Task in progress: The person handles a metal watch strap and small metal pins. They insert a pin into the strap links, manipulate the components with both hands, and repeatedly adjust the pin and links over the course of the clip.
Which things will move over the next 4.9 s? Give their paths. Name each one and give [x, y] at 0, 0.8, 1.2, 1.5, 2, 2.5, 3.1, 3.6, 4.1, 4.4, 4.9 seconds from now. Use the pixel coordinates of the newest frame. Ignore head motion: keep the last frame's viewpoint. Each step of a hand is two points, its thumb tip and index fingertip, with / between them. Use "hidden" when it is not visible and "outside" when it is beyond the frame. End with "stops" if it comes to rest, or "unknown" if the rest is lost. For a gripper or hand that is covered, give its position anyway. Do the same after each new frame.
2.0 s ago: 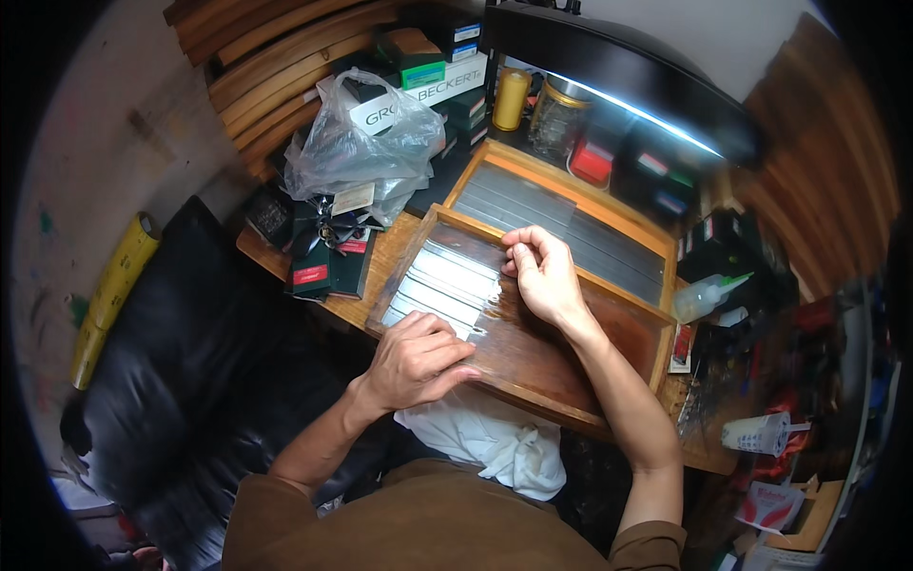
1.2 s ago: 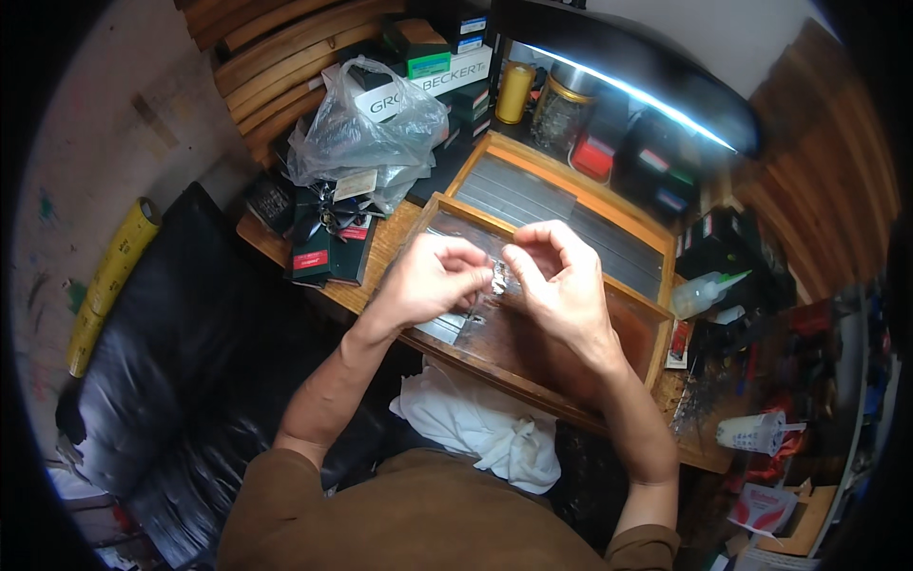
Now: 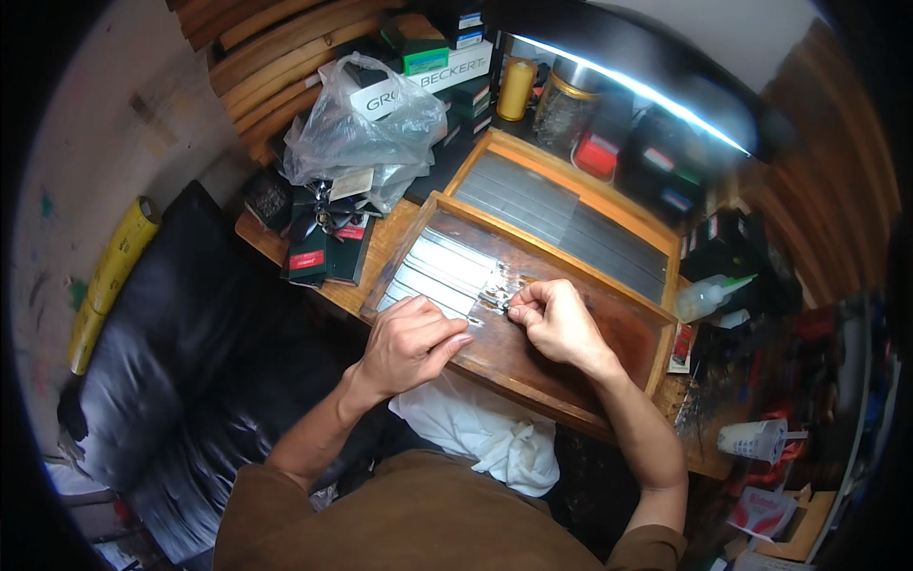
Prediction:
bundle of flat metal needles (strap-like strip): hidden [436, 275] [493, 432] [508, 457] [521, 455] [521, 453] [521, 451] [516, 477] [514, 479] [516, 480] [520, 485]
left hand: [466, 339]/[464, 325] [446, 256]/[449, 249] [495, 417]/[499, 404] [521, 443]/[524, 434] [538, 442]/[538, 438] [540, 442]/[538, 441] [540, 442]/[540, 435] [530, 469]/[540, 447] [527, 471]/[537, 452] [529, 473]/[540, 455] [534, 476]/[545, 458]
right hand: [515, 308]/[515, 310] [538, 323]/[539, 315] [511, 445]/[515, 437] [514, 471]/[521, 466] [493, 503]/[498, 494] [491, 498]/[497, 491] [489, 495]/[494, 486] [645, 486]/[607, 466] [644, 484]/[607, 463] [648, 482]/[611, 463] [649, 477]/[610, 461]

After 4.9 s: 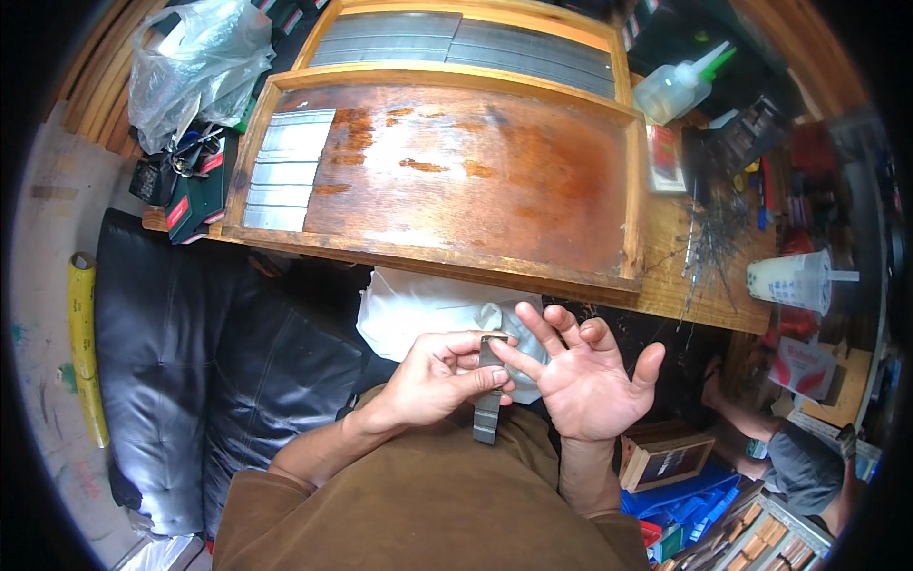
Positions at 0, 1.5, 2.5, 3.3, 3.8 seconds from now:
bundle of flat metal needles (strap-like strip): [489, 388] [471, 346] [440, 360] [447, 349] [460, 346]
left hand: [503, 373]/[516, 343] [483, 359]/[485, 336] [457, 358]/[455, 331] [441, 343]/[451, 335] [446, 344]/[460, 328]
right hand: [665, 349]/[594, 335] [491, 417]/[492, 412] [470, 423]/[468, 419] [467, 410]/[466, 406] [495, 397]/[495, 393]

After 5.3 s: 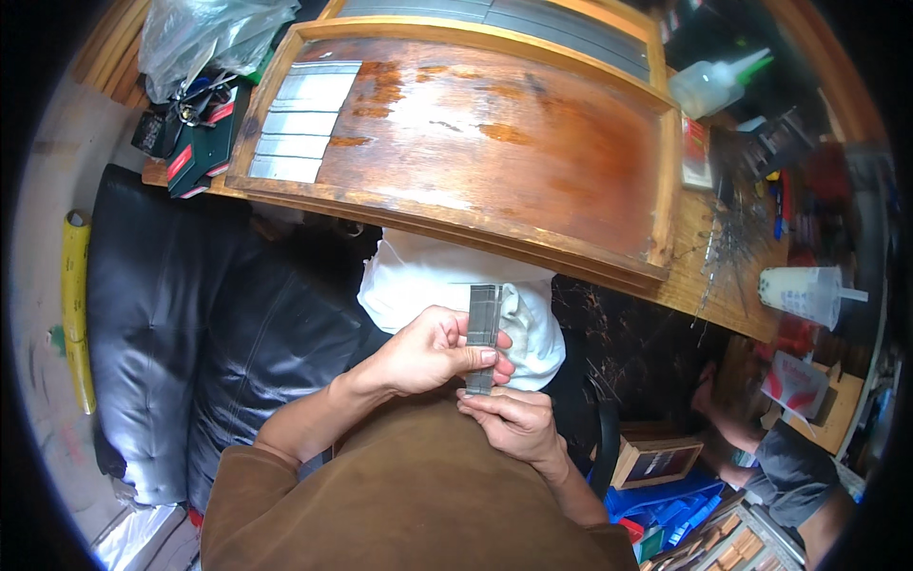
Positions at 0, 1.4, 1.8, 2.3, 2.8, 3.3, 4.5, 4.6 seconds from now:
bundle of flat metal needles (strap-like strip): [482, 338] [486, 333] [482, 334] [481, 326] stops
left hand: [497, 354]/[510, 342] [488, 310]/[494, 299] [488, 312]/[485, 303] [485, 304]/[487, 299] [479, 294]/[488, 293] [483, 306]/[489, 300] [487, 335]/[494, 322] [485, 334]/[489, 325]
right hand: [467, 408]/[466, 398] [500, 411]/[501, 404] [512, 406]/[513, 398] [504, 397]/[502, 391] [489, 387]/[486, 381] [480, 391]/[476, 383] [513, 345]/[536, 311] [510, 333]/[531, 299]

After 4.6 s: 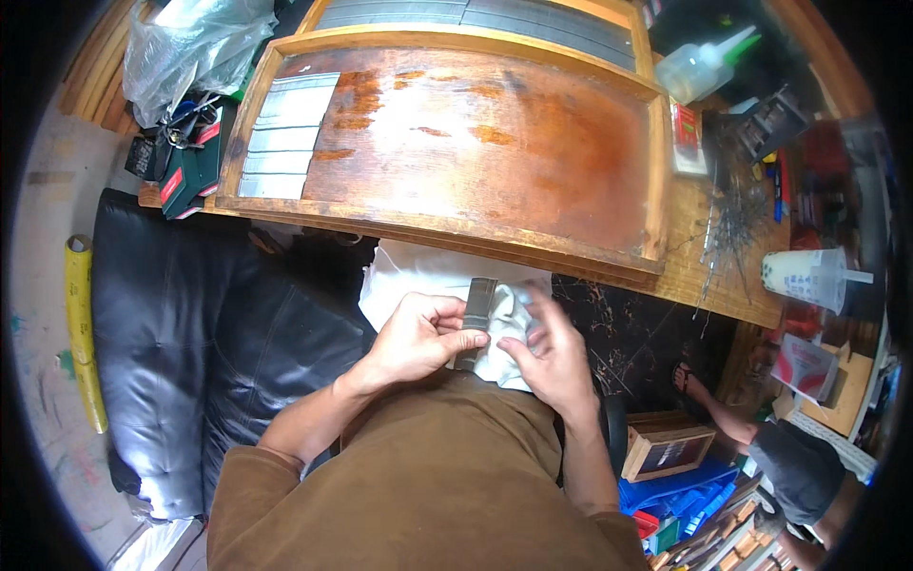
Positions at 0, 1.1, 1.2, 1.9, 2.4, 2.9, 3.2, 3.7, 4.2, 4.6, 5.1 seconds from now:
bundle of flat metal needles (strap-like strip): [475, 323] [459, 336] [449, 328] [473, 355] [474, 335] [470, 338] [463, 342] [464, 308] stops
left hand: [484, 337]/[488, 327] [467, 344]/[468, 339] [462, 336]/[462, 332] [483, 364]/[490, 346] [480, 340]/[480, 334] [478, 346]/[474, 341] [475, 347]/[471, 340] [457, 326]/[458, 320] [468, 322]/[463, 317] [455, 324]/[465, 315] [460, 326]/[470, 311]
right hand: [509, 334]/[530, 299] [498, 291]/[494, 298] [513, 294]/[509, 294] [503, 300]/[506, 292] [487, 327]/[488, 312] [484, 322]/[487, 310] [489, 313]/[491, 302] [475, 329]/[469, 313] [490, 331]/[484, 311] [487, 331]/[478, 315] [482, 341]/[473, 318]

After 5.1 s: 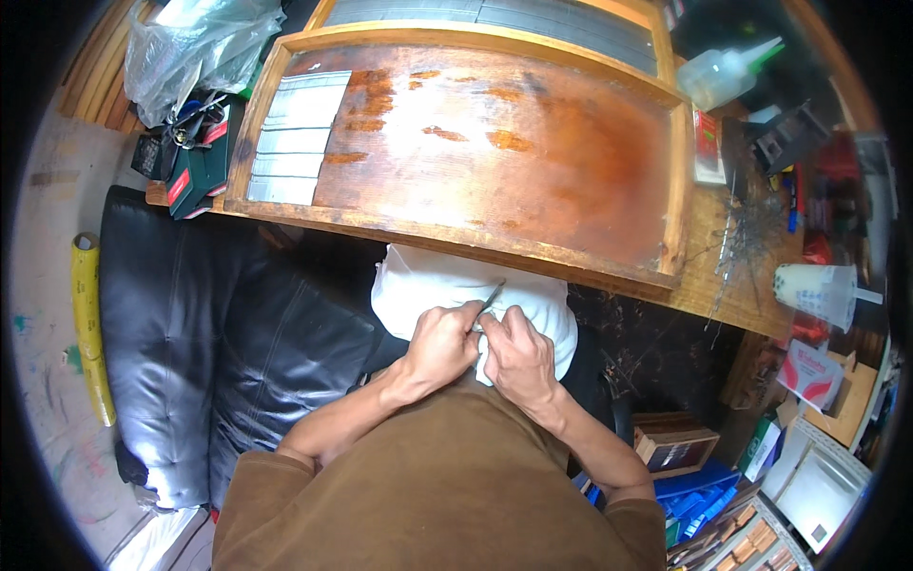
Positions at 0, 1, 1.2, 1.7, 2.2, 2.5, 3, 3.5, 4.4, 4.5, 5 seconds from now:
bundle of flat metal needles (strap-like strip): [482, 310] [476, 334] [481, 324] [460, 318] [478, 300] [482, 302] [479, 309] [503, 347] [485, 342] [484, 343] [481, 333]
white cloth: [475, 297] [475, 304] [475, 304] [475, 304] [476, 307] [476, 306] [471, 305] [488, 312] stops
left hand: [471, 328]/[481, 312] [485, 336]/[486, 324] [491, 332]/[493, 319] [460, 290]/[464, 288] [486, 287]/[488, 288] [489, 291]/[489, 297] [482, 292]/[487, 293] [518, 328]/[522, 323] [499, 321]/[503, 319] [495, 318]/[500, 316] [488, 310]/[491, 304]
right hand: [493, 343]/[485, 321] [479, 410]/[496, 387] [483, 400]/[483, 384] [506, 355]/[511, 334] [497, 343]/[476, 321] [504, 355]/[486, 334] [519, 337]/[517, 317] [481, 421]/[483, 408] [503, 360]/[500, 356] [507, 359]/[507, 349] [519, 356]/[523, 336]

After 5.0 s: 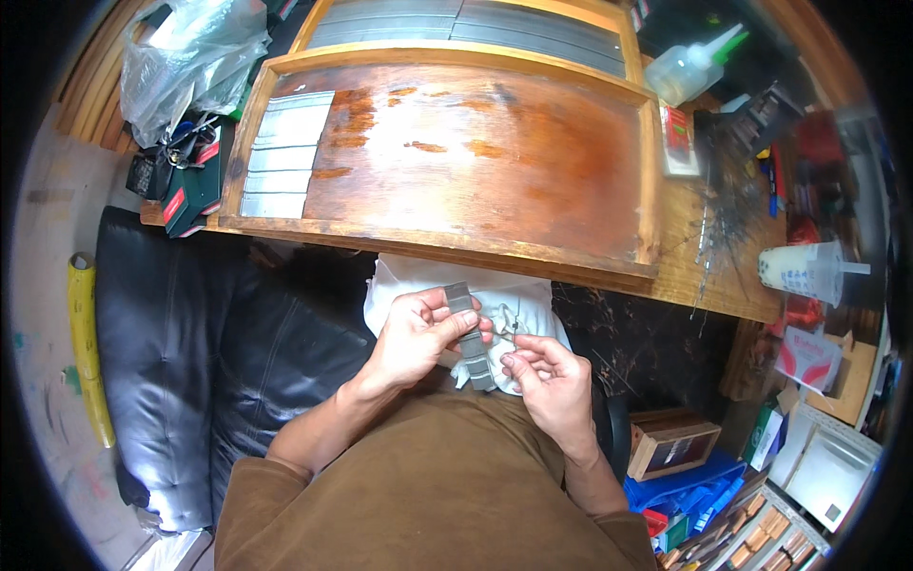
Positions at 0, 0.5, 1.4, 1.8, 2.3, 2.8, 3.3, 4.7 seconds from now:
bundle of flat metal needles (strap-like strip): [469, 337] [474, 340] [487, 325] [484, 346] [495, 324] [483, 298] [481, 359] [453, 327]
left hand: [475, 315]/[478, 308] [479, 318]/[482, 309] [502, 306]/[506, 303] [499, 331]/[501, 334] [494, 323]/[516, 302] [496, 293]/[521, 273] [502, 338]/[502, 340] [459, 336]/[464, 329]
right hand: [508, 358]/[511, 339] [500, 366]/[505, 362] [468, 398]/[469, 383] [501, 367]/[511, 338] [486, 335]/[494, 296] [495, 293]/[497, 270] [492, 313]/[487, 312] [455, 330]/[453, 314]

